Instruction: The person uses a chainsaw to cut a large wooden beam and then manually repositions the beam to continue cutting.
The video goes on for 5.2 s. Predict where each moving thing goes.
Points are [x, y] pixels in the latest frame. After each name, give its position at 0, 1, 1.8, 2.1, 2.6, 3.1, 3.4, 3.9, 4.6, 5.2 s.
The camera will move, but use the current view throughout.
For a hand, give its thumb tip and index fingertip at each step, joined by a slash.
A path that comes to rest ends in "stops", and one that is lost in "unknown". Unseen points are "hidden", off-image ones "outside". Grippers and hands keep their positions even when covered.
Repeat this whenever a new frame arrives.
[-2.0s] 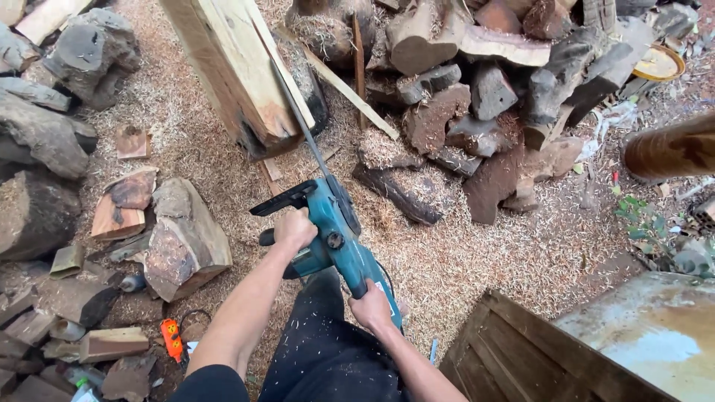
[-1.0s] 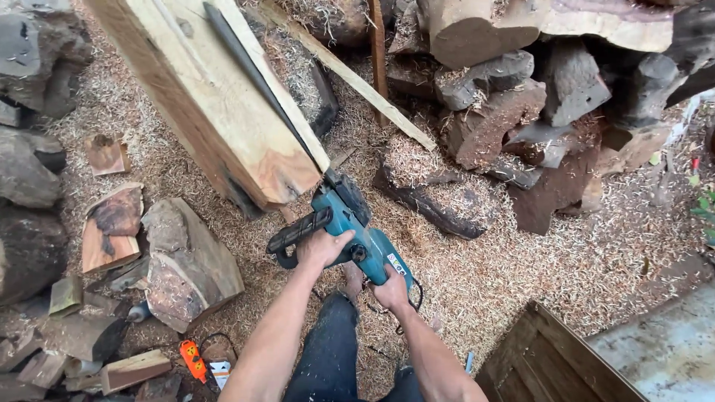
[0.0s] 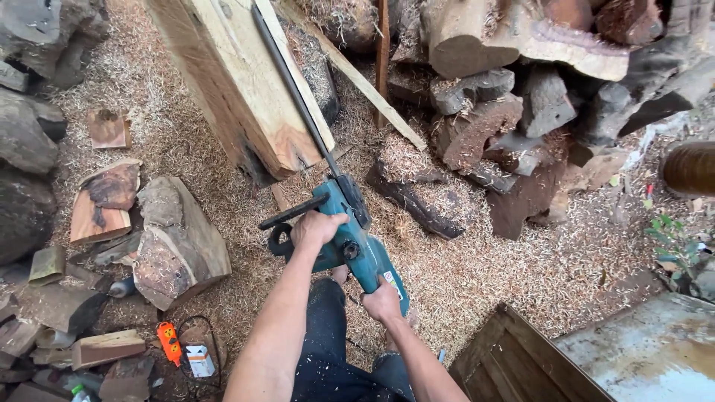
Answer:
teal electric chainsaw: [343, 221] [339, 236] [339, 234] [339, 234] [346, 247] [336, 321] [315, 300] [285, 246] stops
left hand: [350, 219]/[322, 221] [336, 224]/[313, 227] [333, 223]/[310, 222] [334, 220]/[312, 222] [347, 239]/[324, 258] [338, 347]/[324, 339] [317, 314]/[300, 323] [258, 254]/[255, 261] [262, 238]/[254, 246] [272, 247]/[266, 261]
right hand: [356, 303]/[364, 290] [338, 321]/[364, 309] [340, 322]/[366, 310] [337, 323]/[363, 310] [356, 333]/[380, 311] [371, 396]/[391, 360] [343, 377]/[362, 361] [311, 325]/[323, 318] [310, 316]/[321, 308] [308, 318]/[319, 310]

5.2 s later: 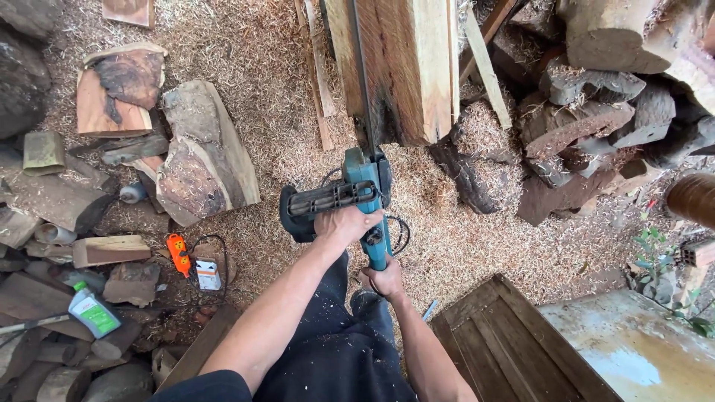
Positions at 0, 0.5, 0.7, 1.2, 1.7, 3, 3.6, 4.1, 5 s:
teal electric chainsaw: [364, 199] [364, 197] [365, 195] [365, 196] [366, 195] [367, 194] [377, 232] [386, 275] [390, 309]
left hand: [378, 214]/[358, 221] [386, 201]/[356, 208] [382, 205]/[355, 206] [379, 210]/[351, 199] [379, 209]/[348, 195] [384, 208]/[349, 197] [390, 233]/[355, 232] [402, 278]/[364, 263] [405, 307]/[372, 292]
right hand: [361, 270]/[370, 264] [365, 276]/[373, 269] [363, 276]/[373, 268] [362, 277]/[371, 267] [360, 278]/[368, 269] [358, 279]/[370, 270] [361, 315]/[379, 304] [376, 348]/[391, 330] [382, 378]/[392, 363]

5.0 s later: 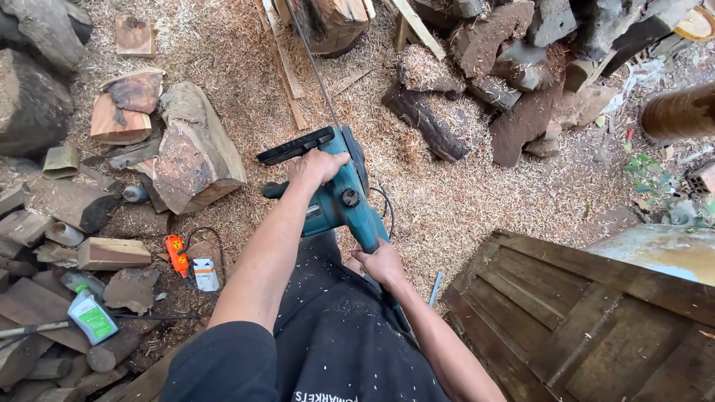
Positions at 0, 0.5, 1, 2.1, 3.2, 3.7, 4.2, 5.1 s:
teal electric chainsaw: [341, 174] [343, 186] [348, 197] [334, 146] [312, 80] [309, 76] [306, 76] [309, 82]
left hand: [346, 154]/[323, 165] [350, 168]/[327, 176] [357, 182]/[329, 185] [315, 148]/[315, 149] [289, 79]/[290, 83] stops
right hand: [349, 255]/[361, 251] [352, 266]/[365, 263] [357, 276]/[368, 271] [352, 231]/[358, 227] [330, 170]/[337, 168] [327, 166]/[334, 164] [325, 167]/[331, 166] [328, 173]/[332, 173]

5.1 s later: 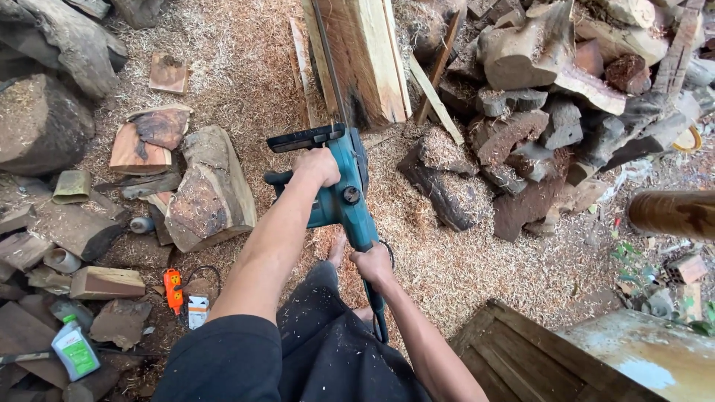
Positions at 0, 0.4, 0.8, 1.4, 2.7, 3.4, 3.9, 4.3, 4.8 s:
teal electric chainsaw: [346, 172] [350, 189] [354, 214] [366, 260] [355, 226] [345, 187] [347, 180] [342, 170] [350, 192]
left hand: [330, 172]/[324, 168] [335, 188]/[328, 183] [342, 212]/[333, 206] [353, 263]/[346, 254] [341, 230]/[338, 230] [332, 192]/[331, 201] [332, 180]/[331, 186] [324, 174]/[322, 173] [329, 196]/[327, 189]
right hand: [353, 258]/[357, 256] [353, 273]/[361, 273] [356, 293]/[366, 294] [366, 343]/[377, 338] [352, 300]/[363, 291] [341, 250]/[352, 245] [342, 250]/[355, 252] [338, 245]/[357, 245] [350, 277]/[359, 270]

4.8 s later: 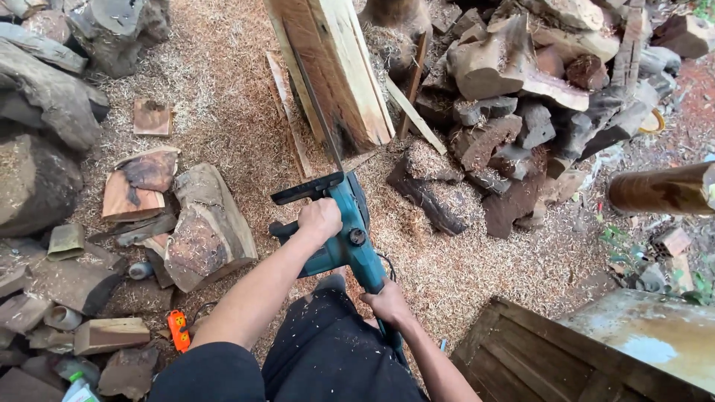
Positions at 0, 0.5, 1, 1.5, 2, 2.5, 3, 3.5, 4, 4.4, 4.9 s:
teal electric chainsaw: [350, 214] [357, 236] [345, 201] [341, 186] [341, 187] [342, 191] [342, 193] [345, 195] [346, 197] [344, 198] [354, 222]
left hand: [330, 220]/[327, 214] [338, 245]/[336, 246] [332, 207]/[326, 207] [327, 188]/[320, 185] [328, 190]/[320, 186] [330, 192]/[320, 186] [330, 195]/[321, 190] [331, 197]/[323, 191] [330, 199]/[323, 194] [332, 200]/[324, 195] [343, 228]/[333, 217]
right hand: [360, 297]/[368, 288] [373, 318]/[377, 309] [356, 285]/[366, 275] [348, 271]/[357, 264] [351, 275]/[358, 271] [357, 274]/[363, 272] [352, 271]/[362, 274] [352, 274]/[364, 276] [354, 275]/[365, 278] [352, 276]/[363, 277] [364, 303]/[378, 297]

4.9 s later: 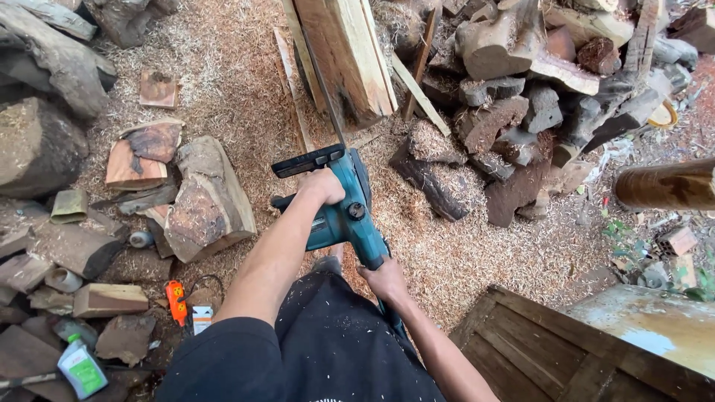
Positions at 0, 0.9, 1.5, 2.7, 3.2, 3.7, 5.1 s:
teal electric chainsaw: [349, 189] [369, 236] [372, 248] [363, 229] [362, 228] [361, 220] [357, 220]
left hand: [336, 193]/[328, 183] [360, 240]/[348, 228] [364, 256]/[354, 248] [354, 233]/[343, 223] [354, 234]/[344, 226] [350, 223]/[343, 216] [346, 225]/[338, 218]
right hand: [355, 269]/[370, 266] [382, 320]/[387, 311] [382, 330]/[390, 319] [378, 307]/[384, 303] [376, 309]/[381, 302] [372, 301]/[377, 296] [367, 300]/[373, 292]

